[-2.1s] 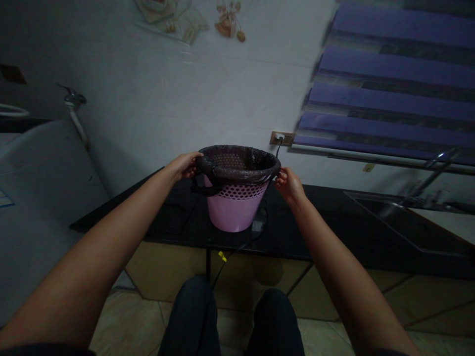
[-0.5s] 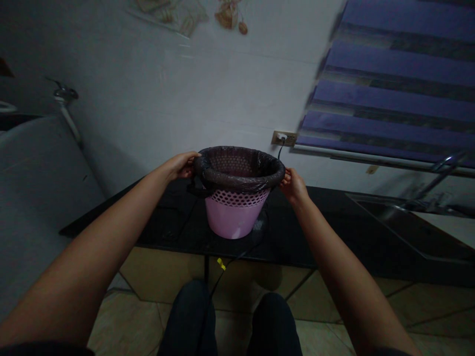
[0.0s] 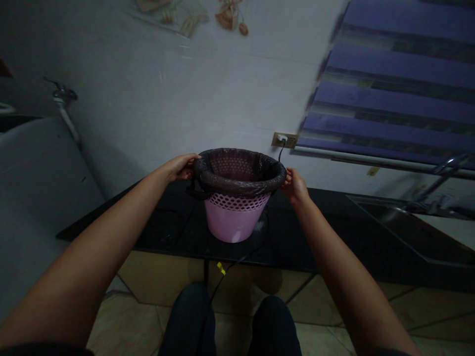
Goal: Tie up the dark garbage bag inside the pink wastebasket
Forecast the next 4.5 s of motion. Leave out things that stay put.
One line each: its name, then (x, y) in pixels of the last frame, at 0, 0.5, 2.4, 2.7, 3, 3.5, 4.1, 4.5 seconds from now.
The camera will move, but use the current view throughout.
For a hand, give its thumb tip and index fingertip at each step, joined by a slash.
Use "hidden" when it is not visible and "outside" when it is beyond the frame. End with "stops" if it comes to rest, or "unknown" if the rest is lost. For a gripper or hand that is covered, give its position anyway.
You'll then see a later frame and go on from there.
left hand: (201, 158)/(197, 162) (201, 158)/(199, 160) (202, 157)/(202, 158) (202, 156)/(203, 158) (203, 156)/(203, 157) (204, 154)/(207, 157) stops
right hand: (286, 167)/(286, 171) (285, 164)/(283, 170) (280, 160)/(277, 167) (279, 160)/(275, 165) (278, 162)/(275, 164) (280, 164)/(279, 166) stops

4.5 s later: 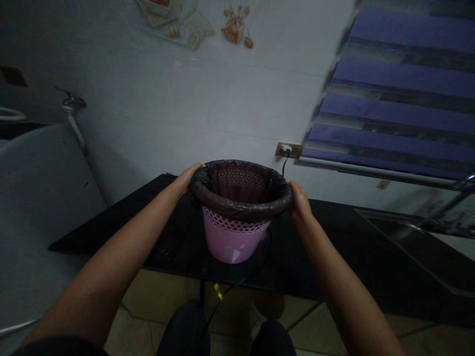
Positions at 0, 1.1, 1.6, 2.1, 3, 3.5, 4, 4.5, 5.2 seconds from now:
right hand: (286, 180)/(286, 184) (294, 180)/(290, 187) (284, 199)/(284, 199) (279, 206)/(280, 209) (280, 206)/(278, 209) (280, 209)/(281, 210) (281, 209)/(284, 211) (283, 208)/(285, 209) (285, 205)/(287, 204)

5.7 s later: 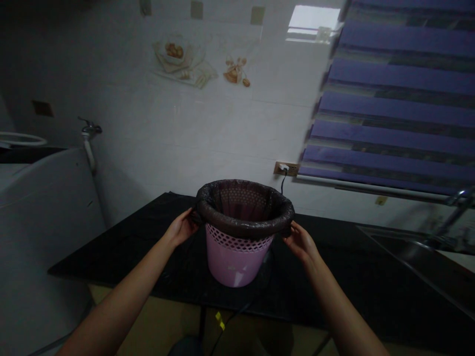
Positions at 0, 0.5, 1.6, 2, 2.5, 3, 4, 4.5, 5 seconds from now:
left hand: (193, 210)/(196, 210) (191, 209)/(196, 208) (184, 203)/(186, 204) (182, 201)/(184, 201) (182, 200)/(183, 199) (182, 198)/(184, 196) (182, 189)/(184, 188) (182, 186)/(184, 186) (182, 184)/(183, 185)
right hand: (287, 222)/(289, 218) (289, 220)/(292, 217) (292, 214)/(295, 213) (293, 213)/(295, 209) (295, 210)/(297, 207) (296, 207)/(298, 204) (297, 203)/(298, 198) stops

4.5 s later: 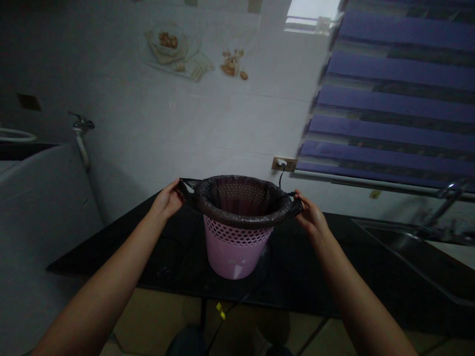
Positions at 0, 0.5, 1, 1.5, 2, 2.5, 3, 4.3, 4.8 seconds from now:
left hand: (180, 182)/(182, 181) (180, 180)/(181, 180) (181, 183)/(183, 182) (180, 191)/(181, 194) (176, 198)/(173, 196) (208, 209)/(212, 197) (209, 211)/(214, 202) (208, 205)/(212, 202) (207, 203)/(212, 202)
right hand: (297, 196)/(296, 190) (298, 195)/(298, 190) (299, 197)/(298, 193) (300, 205)/(299, 202) (303, 210)/(304, 205) (287, 217)/(285, 205) (283, 218)/(283, 210) (286, 210)/(283, 209) (282, 218)/(283, 209)

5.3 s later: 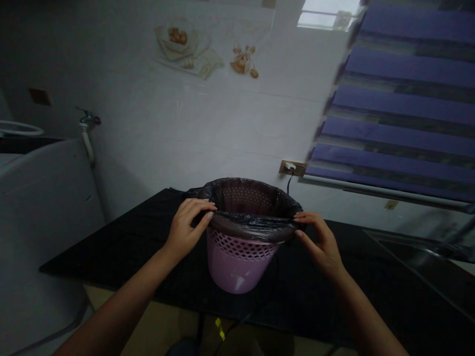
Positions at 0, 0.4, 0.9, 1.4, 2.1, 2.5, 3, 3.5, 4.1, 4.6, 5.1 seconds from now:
left hand: (210, 212)/(216, 210) (210, 211)/(216, 210) (210, 210)/(216, 210) (210, 209)/(215, 209) (211, 207)/(215, 209) (211, 206)/(213, 209) (209, 205)/(214, 205) (210, 200)/(214, 200) (218, 175)/(219, 177) (227, 168)/(227, 170) (228, 170)/(228, 171)
right hand: (296, 228)/(296, 223) (297, 227)/(296, 223) (298, 226)/(297, 224) (299, 224)/(298, 225) (299, 224)/(298, 224) (299, 223)/(295, 222) (300, 224)/(296, 221) (304, 223)/(298, 219) (297, 191)/(294, 192) (283, 180)/(282, 183) (279, 179)/(277, 180)

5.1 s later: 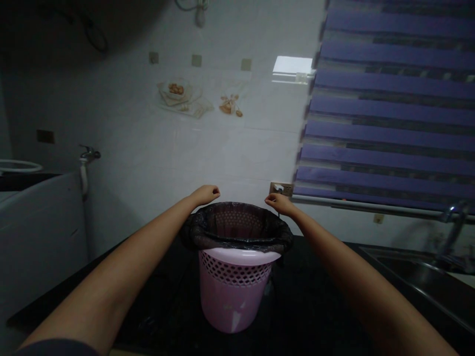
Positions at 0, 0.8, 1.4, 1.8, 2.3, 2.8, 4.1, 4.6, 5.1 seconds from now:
left hand: (219, 195)/(219, 196) (217, 203)/(216, 207) (218, 202)/(215, 208) (215, 206)/(214, 211) (216, 205)/(214, 207) (216, 205)/(215, 207) stops
right hand: (266, 201)/(265, 202) (261, 207)/(263, 214) (259, 209)/(263, 217) (263, 209)/(263, 216) (263, 209)/(264, 216) (263, 209)/(264, 214) stops

